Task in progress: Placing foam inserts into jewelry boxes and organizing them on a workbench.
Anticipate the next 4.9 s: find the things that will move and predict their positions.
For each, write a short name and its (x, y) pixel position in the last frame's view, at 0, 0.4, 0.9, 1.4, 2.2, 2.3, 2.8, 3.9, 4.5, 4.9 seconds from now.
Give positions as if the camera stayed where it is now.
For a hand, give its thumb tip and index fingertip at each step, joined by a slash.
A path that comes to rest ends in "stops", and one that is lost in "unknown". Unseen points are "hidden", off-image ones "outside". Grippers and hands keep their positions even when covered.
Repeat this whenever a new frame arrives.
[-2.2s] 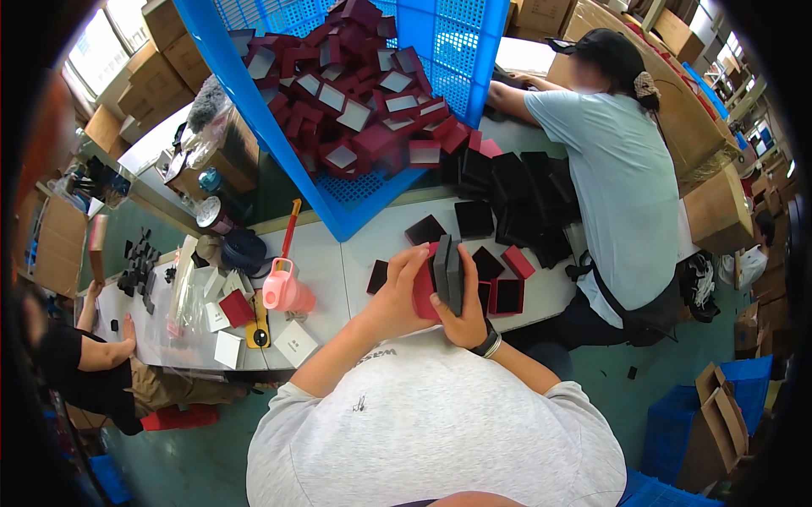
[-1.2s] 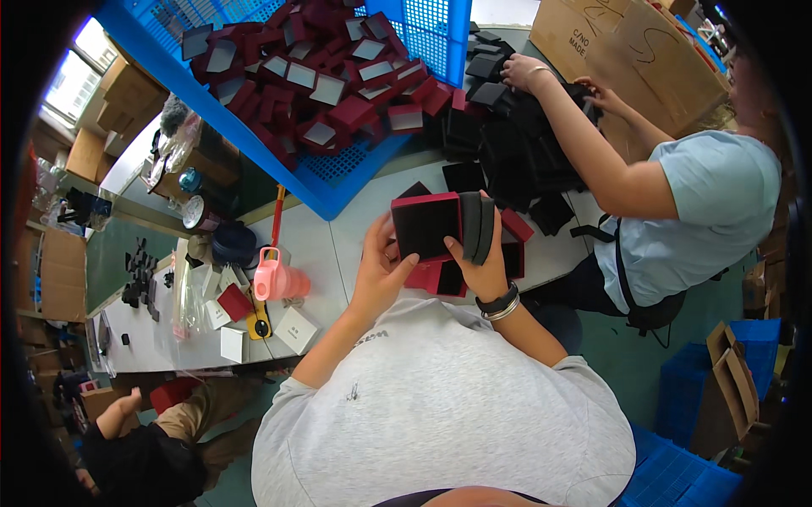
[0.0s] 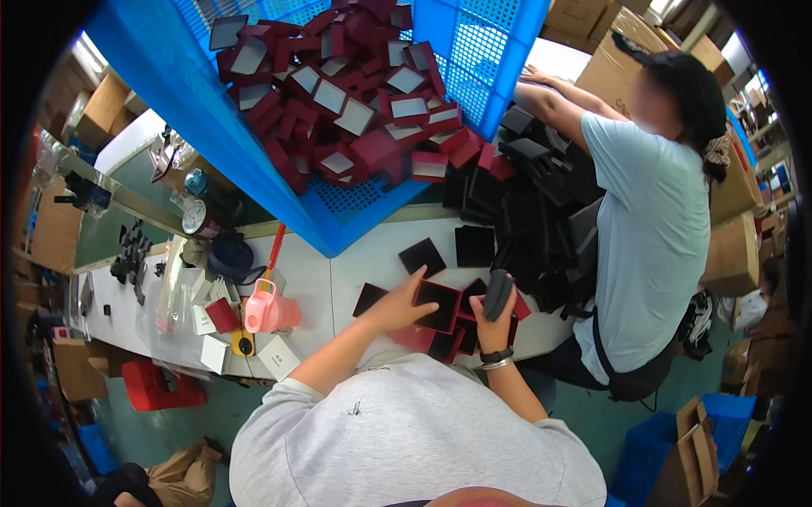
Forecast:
red jewelry box: (436, 305) (407, 274) stops
red jewelry box: (376, 150) (376, 155) (383, 217) (382, 312) (411, 323) (407, 329) (395, 329) (407, 325) (446, 333) (446, 333)
red jewelry box: hidden hidden hidden hidden hidden hidden hidden hidden (386, 163) (417, 250)
stack of black foam inserts: (497, 294) (505, 301) (444, 239) (401, 301) (462, 289) (462, 298) (444, 310) (429, 301) (502, 284) (491, 276)
left hand: (431, 301)/(418, 262) (382, 169)/(372, 136) (387, 234)/(374, 212) (399, 312)/(381, 294) (409, 333)/(398, 296) (405, 343)/(398, 301) (377, 323)/(370, 305) (389, 318)/(390, 309) (401, 180)/(387, 171) (415, 255)/(411, 251)
right hand: (470, 302)/(508, 277) (489, 319)/(511, 279) (415, 273)/(453, 210) (405, 329)/(395, 270) (439, 315)/(446, 267) (437, 324)/(441, 275) (423, 336)/(427, 282) (414, 313)/(430, 285) (488, 290)/(496, 276) (479, 287)/(478, 276)

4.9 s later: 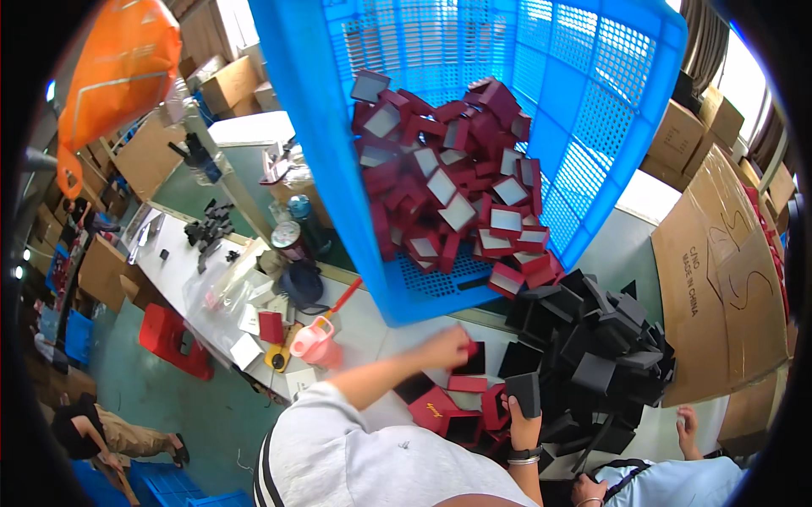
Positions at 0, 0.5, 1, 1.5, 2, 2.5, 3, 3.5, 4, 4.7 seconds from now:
red jewelry box: (467, 350) (414, 429) (398, 435) (394, 433) (387, 430) (346, 442) (391, 468) (421, 473) stops
stack of black foam inserts: (523, 394) (440, 424) (413, 433) (402, 431) hidden hidden hidden hidden hidden hidden
left hand: (464, 354)/(461, 349) (410, 441)/(418, 419) (395, 453)/(403, 401) (396, 455)/(395, 396) (401, 446)/(383, 388) (350, 483)/(315, 401) (371, 502)/(357, 423) (392, 499)/(434, 424) (410, 495)/(445, 431) (411, 497)/(440, 445)
right hand: (508, 400)/(511, 391) (432, 435)/(432, 423) (409, 455)/(404, 405) (399, 447)/(398, 404) (399, 463)/(393, 419) (375, 480)/(375, 447) (422, 494)/(436, 473) (436, 479)/(435, 463) (416, 490)/(424, 476) (410, 488)/(414, 474)

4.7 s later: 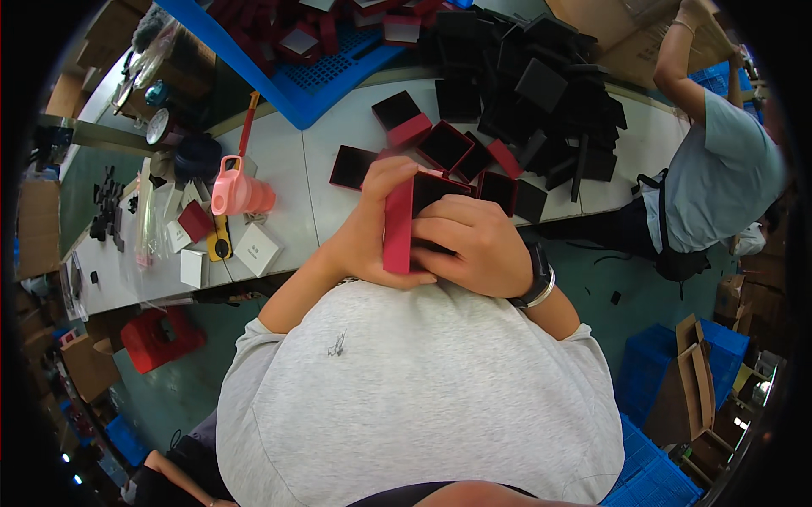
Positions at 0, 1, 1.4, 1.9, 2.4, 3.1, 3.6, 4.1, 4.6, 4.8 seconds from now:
red jewelry box: (419, 218) (412, 227) (402, 215) (409, 180) (492, 94) hidden hidden hidden hidden hidden
red jewelry box: hidden hidden hidden hidden (298, 40) (284, 49) (370, 83) (438, 61) (436, 69) (473, 109)
bunch of black foam inserts: hidden hidden hidden hidden hidden hidden (524, 42) (519, 39) (522, 36) (533, 22)
left hand: (428, 276)/(418, 167) (407, 298)/(374, 160) (392, 291)/(352, 145) (406, 230)/(385, 129) (334, 83)/(320, 82) (295, 68)/(288, 75) (326, 93)/(332, 101) (404, 80)/(399, 52) (404, 91)/(398, 63) (425, 133)/(435, 85)
right hand: (417, 257)/(411, 232) (414, 310)/(381, 260) (444, 293)/(421, 263) (441, 244)/(443, 221) (498, 141)/(499, 118) (531, 50)/(566, 23) (526, 66)/(531, 53) (520, 63)/(528, 54) (524, 66)/(531, 52) (541, 39)/(551, 26)

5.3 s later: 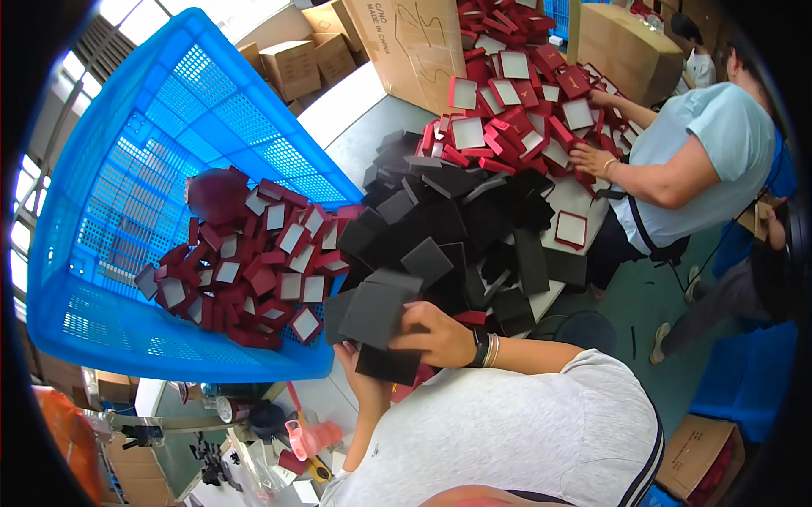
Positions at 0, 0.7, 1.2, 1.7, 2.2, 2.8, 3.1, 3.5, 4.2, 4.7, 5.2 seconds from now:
red jewelry box: (384, 364) (384, 384) (382, 389) (381, 384) (379, 396) (411, 404) (408, 410) (414, 399) (347, 396) (347, 402) (347, 402)
red jewelry box: (304, 326) (304, 326) (304, 326) (304, 326) (304, 326) (304, 326) (304, 326) (304, 326) (304, 326) (304, 326) (322, 325)
bunch of black foam inserts: (377, 313) (412, 326) (439, 289) (398, 337) (402, 344) (404, 352) (398, 368) (406, 365) (444, 340) (442, 333) (449, 305)
black foam insert: hidden hidden (348, 347) (366, 351) (367, 350) (400, 366) (386, 384) (404, 388) (335, 380) stops
left hand: (361, 342)/(338, 322) (426, 365)/(399, 341) (371, 372)/(356, 363) (404, 370)/(372, 362) (423, 384)/(369, 363) (415, 386)/(401, 372) (412, 382)/(405, 376) (424, 381)/(412, 372) (339, 401)/(338, 400) (338, 328)/(322, 321) (337, 335)/(331, 332)
right hand: (412, 350)/(393, 343) (447, 336)/(440, 321) (449, 302)/(441, 296) (438, 349)/(411, 331) (439, 356)/(416, 341) (425, 357)/(415, 331) (424, 371)/(408, 353) (425, 364)/(413, 353) (466, 343)/(446, 339) (459, 335)/(448, 316) (460, 306)/(453, 289)

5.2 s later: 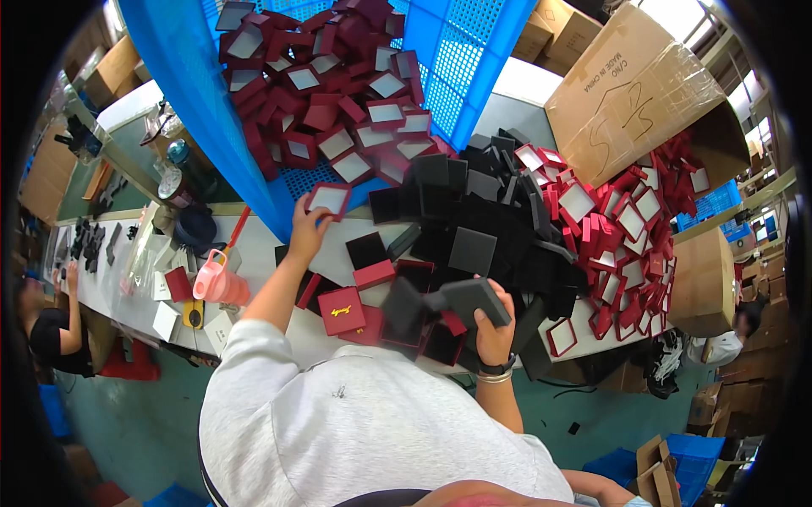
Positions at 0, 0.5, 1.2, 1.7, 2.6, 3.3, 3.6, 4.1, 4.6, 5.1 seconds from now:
red jewelry box: (329, 200) (356, 274) (345, 313) (341, 344) (349, 338) (332, 326) (323, 248) stops
bunch of black foam inserts: (467, 302) (392, 277) (382, 332) (377, 351) (371, 376) (360, 376) (352, 384) (375, 398) (316, 472) (334, 499)
left hand: (329, 221)/(328, 213) (357, 313)/(354, 307) (351, 348)/(341, 327) (330, 371)/(328, 301) (326, 351)/(321, 292) (322, 347)/(317, 299) (304, 248)/(310, 242) (328, 289)/(332, 274) (334, 316)/(344, 308) (309, 422)/(314, 420)
right hand: (474, 311)/(484, 294) (393, 298)/(394, 257) (358, 361)/(381, 306) (326, 363)/(343, 311) (362, 332)/(380, 297) (338, 345)/(355, 320) (345, 358)/(348, 346) (399, 361)/(388, 359) (348, 453)/(336, 447) (352, 493)/(342, 490)

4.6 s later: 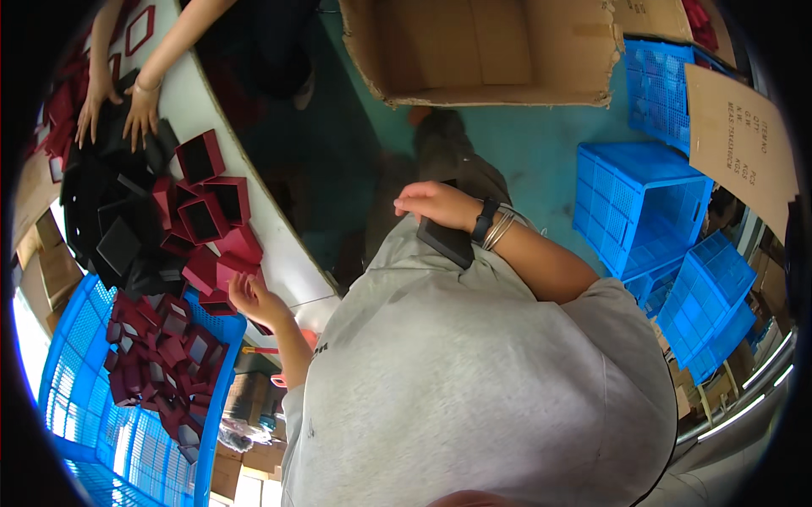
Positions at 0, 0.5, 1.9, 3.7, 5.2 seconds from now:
bunch of black foam inserts: (445, 240) (522, 176) (341, 223) (297, 297) (288, 287)
left hand: (250, 278)/(237, 274) (405, 228)/(400, 222) (333, 239)/(322, 227) (299, 305)/(292, 311) (293, 289)/(291, 290)
right hand: (396, 203)/(398, 214) (506, 148)/(505, 162) (289, 214)/(278, 213) (315, 134)/(309, 130) (216, 216)/(185, 220)

